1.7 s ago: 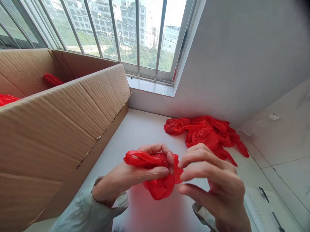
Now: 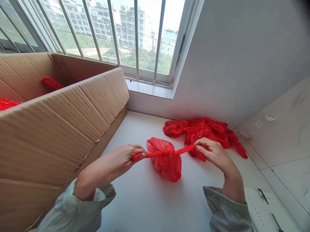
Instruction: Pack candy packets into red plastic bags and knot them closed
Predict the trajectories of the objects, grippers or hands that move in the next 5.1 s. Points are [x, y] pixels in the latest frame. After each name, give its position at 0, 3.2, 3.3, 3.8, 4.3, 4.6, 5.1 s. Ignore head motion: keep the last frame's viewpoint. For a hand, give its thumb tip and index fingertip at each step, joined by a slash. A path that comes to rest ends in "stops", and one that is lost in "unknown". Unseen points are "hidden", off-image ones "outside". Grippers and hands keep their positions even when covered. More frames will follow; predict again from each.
red plastic bag of candy: [174, 128] [168, 129] [164, 132] [154, 163] [154, 169] [154, 158] [155, 155]
left hand: [147, 153]/[150, 162] [129, 191]/[137, 166] [131, 186]/[140, 163] [156, 158]/[157, 152] [152, 161]/[155, 159] [144, 149]/[143, 151] [145, 158]/[153, 153]
right hand: [196, 145]/[194, 149] [172, 124]/[175, 122] [172, 126]/[173, 125] [163, 149]/[163, 151] [159, 156]/[156, 154] [174, 145]/[176, 147] [165, 157]/[166, 141]

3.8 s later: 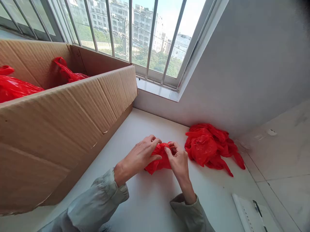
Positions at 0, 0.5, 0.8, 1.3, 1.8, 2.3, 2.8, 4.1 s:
red plastic bag of candy: [160, 159] [157, 166] [159, 155] [160, 152] [162, 147] [173, 159] [178, 158] [181, 171]
left hand: [159, 155]/[160, 150] [153, 158]/[157, 157] [148, 145]/[146, 147] [148, 155]/[155, 150] [148, 131]/[147, 134] [150, 154]/[149, 155] [142, 183]/[149, 175] unknown
right hand: [166, 148]/[165, 150] [160, 154]/[158, 152] [176, 145]/[178, 148] [167, 155]/[169, 141] [187, 140]/[190, 138] [199, 145]/[196, 143] [214, 153]/[214, 138] [195, 171]/[188, 159]

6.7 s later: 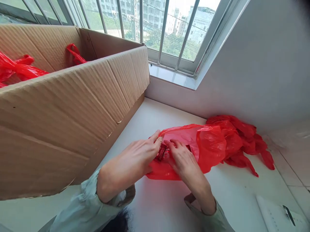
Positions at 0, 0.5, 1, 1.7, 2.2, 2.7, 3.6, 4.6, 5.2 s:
red plastic bag of candy: [186, 150] [189, 152] [192, 154] [195, 154] [191, 153] [186, 153] [190, 154] [186, 154] [176, 156]
right hand: [168, 153]/[162, 144] [183, 160]/[179, 166] [204, 162]/[194, 161] [175, 156]/[169, 155] [181, 156]/[176, 160] [183, 153]/[176, 151] [185, 145]/[181, 144] [167, 159]/[162, 162] [226, 143]/[231, 126]

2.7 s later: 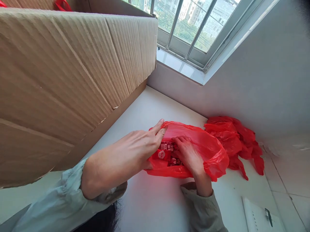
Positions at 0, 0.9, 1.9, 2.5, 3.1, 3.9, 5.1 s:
red plastic bag of candy: [184, 151] [188, 152] [184, 151] [177, 154] [166, 155] [169, 150] [170, 153]
small red candy packet: hidden hidden hidden [233, 136] [201, 136] [196, 135] [196, 135]
left hand: [145, 154]/[166, 135] [149, 154]/[170, 138] [147, 151]/[168, 139] [138, 135]/[149, 141] [135, 146]/[159, 141] [134, 142]/[153, 148] [130, 138]/[138, 154]
right hand: [179, 150]/[172, 147] [183, 142]/[178, 140] [162, 154]/[157, 156] [234, 146]/[241, 128] [199, 135]/[197, 130] [151, 144]/[143, 140] [155, 147]/[151, 140]

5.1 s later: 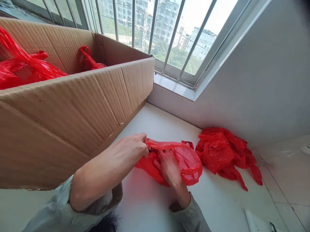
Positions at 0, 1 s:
right hand: [156, 158]/[152, 152] [168, 162]/[165, 160]

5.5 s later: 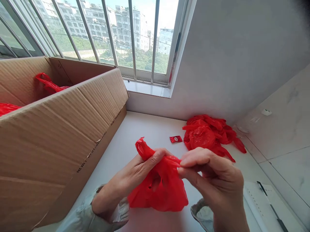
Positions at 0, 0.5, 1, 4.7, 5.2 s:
red plastic bag of candy: [160, 184] [165, 186] [159, 194] hidden hidden
left hand: [164, 153]/[172, 170] [168, 185]/[158, 194] [154, 159]/[155, 178] unknown
right hand: [178, 170]/[180, 173] [164, 212]/[160, 148] [168, 162]/[154, 158] [150, 103]/[149, 104] [193, 138]/[196, 131]

